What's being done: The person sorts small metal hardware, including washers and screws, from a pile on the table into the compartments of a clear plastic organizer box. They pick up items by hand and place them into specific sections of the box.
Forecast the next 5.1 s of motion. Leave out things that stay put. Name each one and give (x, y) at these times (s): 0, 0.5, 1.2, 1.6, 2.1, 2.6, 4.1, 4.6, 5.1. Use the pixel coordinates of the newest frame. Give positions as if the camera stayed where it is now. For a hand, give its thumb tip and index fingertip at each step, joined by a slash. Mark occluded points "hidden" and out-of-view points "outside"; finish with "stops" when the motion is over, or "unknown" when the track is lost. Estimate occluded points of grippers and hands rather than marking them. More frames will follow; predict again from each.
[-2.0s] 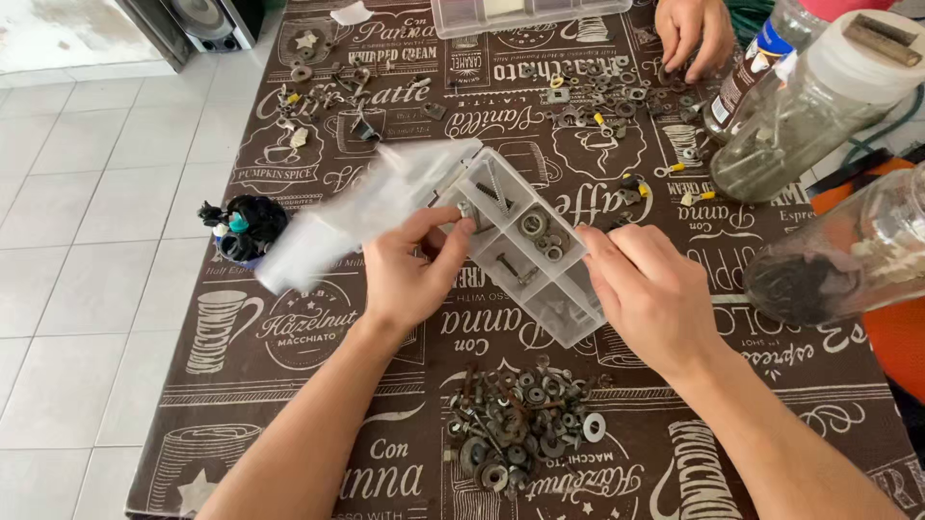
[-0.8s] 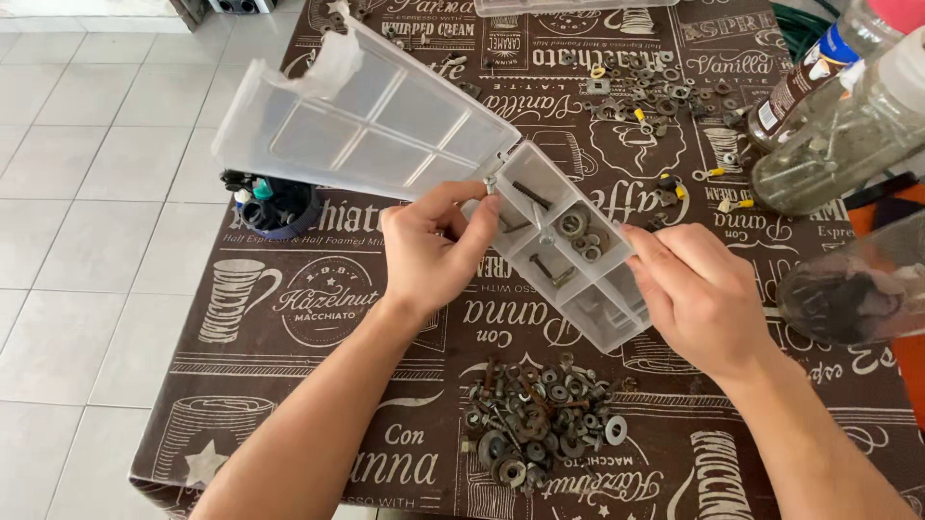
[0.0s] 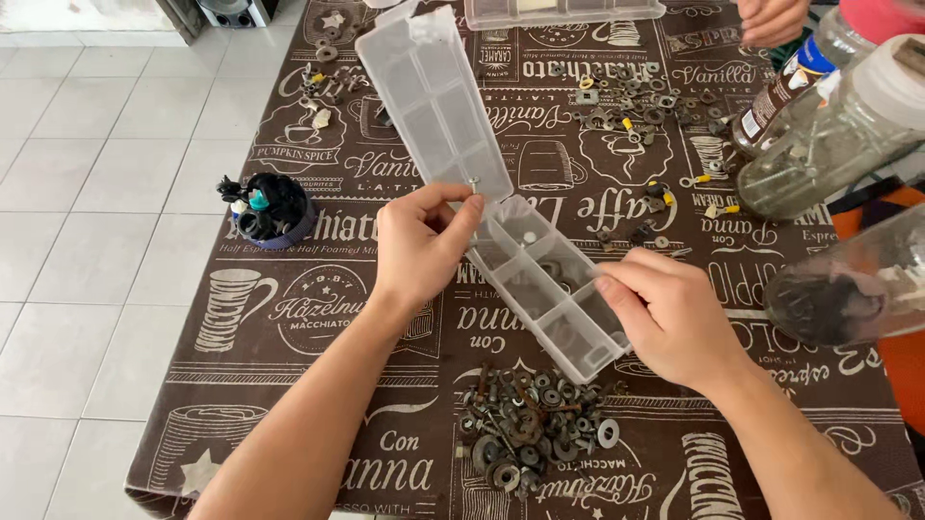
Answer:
clear plastic organizer box: (528, 267) (532, 262) (536, 252) (541, 249) (538, 253) (537, 261) (540, 240) (538, 240) (529, 235)
long silver bolt: (478, 194) (516, 224) (512, 214) (489, 209) hidden hidden hidden hidden hidden
left hand: (474, 208)/(477, 207) (498, 222)/(497, 215) (494, 217)/(493, 211) (478, 215)/(484, 224) (525, 266)/(516, 257) (532, 266)/(521, 249) (533, 261)/(493, 300) (524, 251)/(494, 281) (543, 327)/(557, 311)
right hand: (610, 285)/(587, 284) (601, 284)/(583, 281) (609, 276)/(597, 271) (615, 274)/(602, 271) (609, 281)/(593, 276) (606, 283)/(592, 280) (598, 374)/(580, 382) (575, 390)/(586, 401) (585, 333)/(577, 326)

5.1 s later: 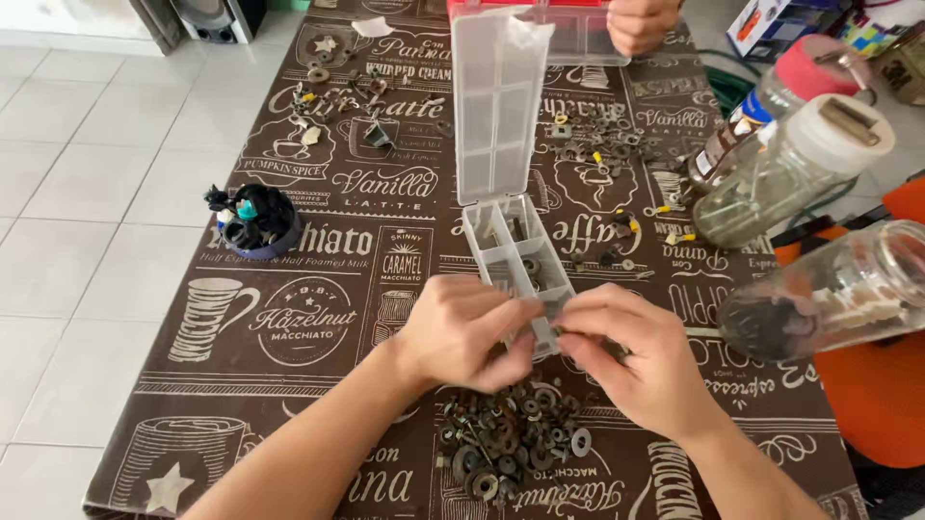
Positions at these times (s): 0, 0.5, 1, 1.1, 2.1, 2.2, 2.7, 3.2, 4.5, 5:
thin dark screw: (554, 331) (554, 310) hidden hidden hidden hidden hidden (557, 301) (506, 254) (500, 240)
left hand: (526, 337)/(538, 322) (541, 327)/(557, 312) (522, 305)/(495, 319) (524, 306)/(498, 316) (504, 271)/(497, 301) (488, 253)/(471, 289) (499, 254)/(492, 279) (558, 322)/(568, 307) (495, 266)/(499, 258) (488, 260)/(491, 246)
right hand: (564, 343)/(556, 337) (559, 329)/(559, 323) (552, 324)/(548, 321) (550, 324)/(550, 321) (557, 325)/(552, 301) (556, 321)/(550, 293) (590, 293)/(575, 270) (572, 312)/(567, 303) (572, 312)/(565, 295) (570, 320)/(570, 287)

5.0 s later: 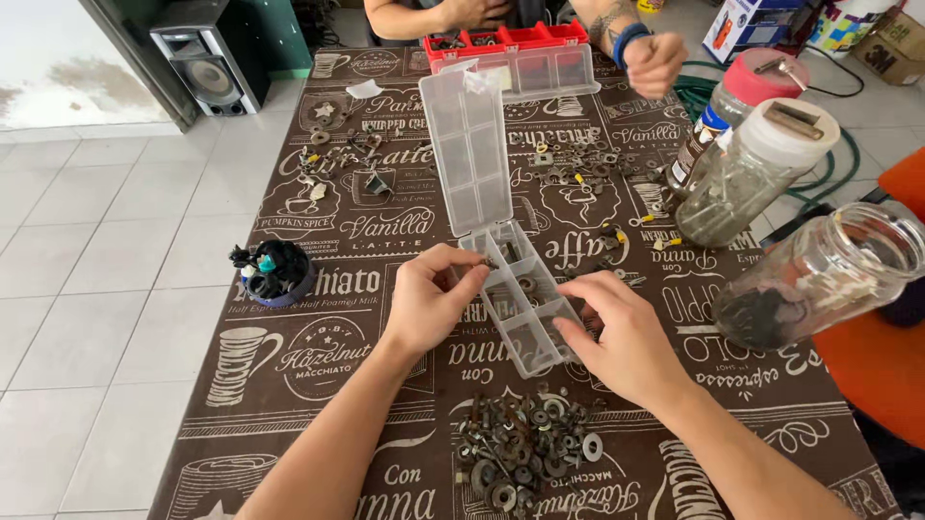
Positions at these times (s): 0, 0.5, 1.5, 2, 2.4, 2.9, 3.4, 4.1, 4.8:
clear plastic organizer box: (512, 277) (509, 277) (511, 297) (511, 297) (512, 296) (512, 296) (509, 276) stops
thin dark screw: (490, 263) (468, 249) (475, 253) (487, 263) (488, 264) (491, 264) (531, 296) stops
left hand: (481, 282)/(483, 270) (465, 259)/(467, 251) (471, 262)/(470, 255) (483, 272)/(482, 266) (483, 273)/(482, 268) (485, 276)/(484, 269) (525, 308)/(530, 298) (527, 313)/(528, 302) (524, 320)/(526, 303)
right hand: (563, 328)/(558, 298) (565, 326)/(561, 299) (556, 350)/(547, 327) (531, 291)/(529, 250) (531, 292)/(518, 270) (534, 295)/(521, 283) (532, 303)/(528, 297) stops

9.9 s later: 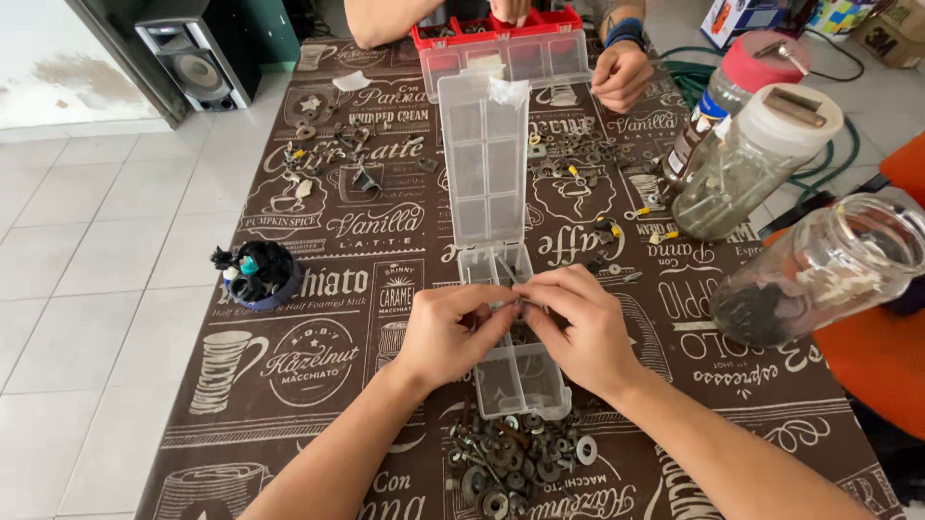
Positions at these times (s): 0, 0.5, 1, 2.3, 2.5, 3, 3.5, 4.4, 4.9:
thin dark screw: (517, 300) (464, 250) (513, 291) (497, 265) (500, 269) hidden hidden hidden hidden
left hand: (513, 311)/(516, 301) (460, 256)/(464, 260) (506, 299)/(509, 290) (489, 279)/(490, 270) (494, 285)/(497, 276) (497, 298)/(494, 285) (476, 298)/(477, 296) (454, 291)/(470, 292) (458, 296)/(470, 287)
right hand: (523, 304)/(516, 300) (522, 305)/(514, 305) (522, 306)/(516, 304) (520, 308)/(514, 304) (519, 308)/(514, 306) (537, 297)/(531, 288) (548, 308)/(536, 308) (571, 409)/(571, 412) (562, 403)/(565, 411)

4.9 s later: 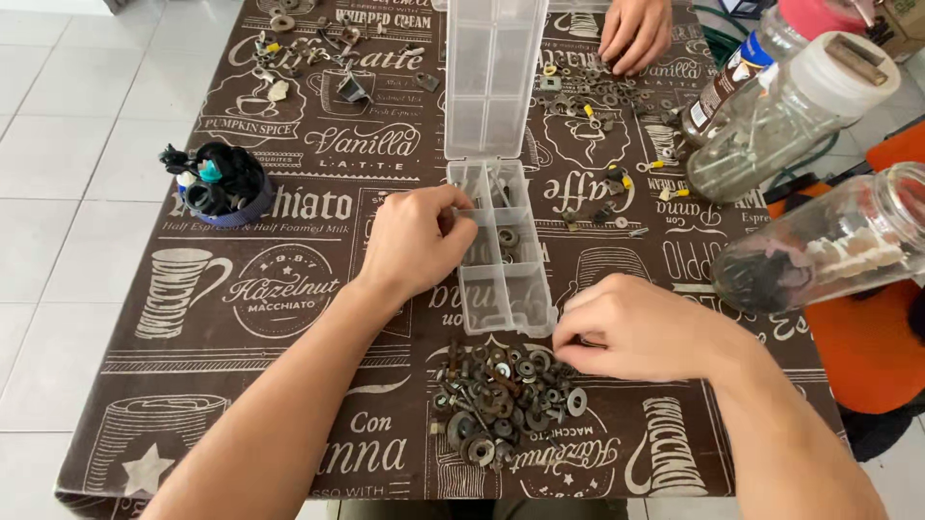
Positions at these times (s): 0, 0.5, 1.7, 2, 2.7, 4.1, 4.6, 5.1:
clear plastic organizer box: (493, 217) (499, 222) (496, 226) (515, 239) (550, 234) stops
short silver-headed screw: (567, 344) (599, 271) (595, 223) (581, 228) (564, 259) (551, 267) (528, 239) (525, 234)
left hand: (457, 233)/(470, 225) (468, 235)/(475, 227) (505, 295)/(460, 253) (527, 304)/(476, 283) (552, 281)/(558, 260) (544, 276)/(556, 268) (523, 252)/(538, 237) (520, 243)/(537, 230)
right hand: (563, 356)/(565, 364) (605, 265)/(594, 286) (603, 221)/(589, 241) (592, 237)/(581, 240) (565, 277)/(573, 258) (555, 283)/(558, 262) (564, 259)/(569, 241) (574, 240)/(584, 226)

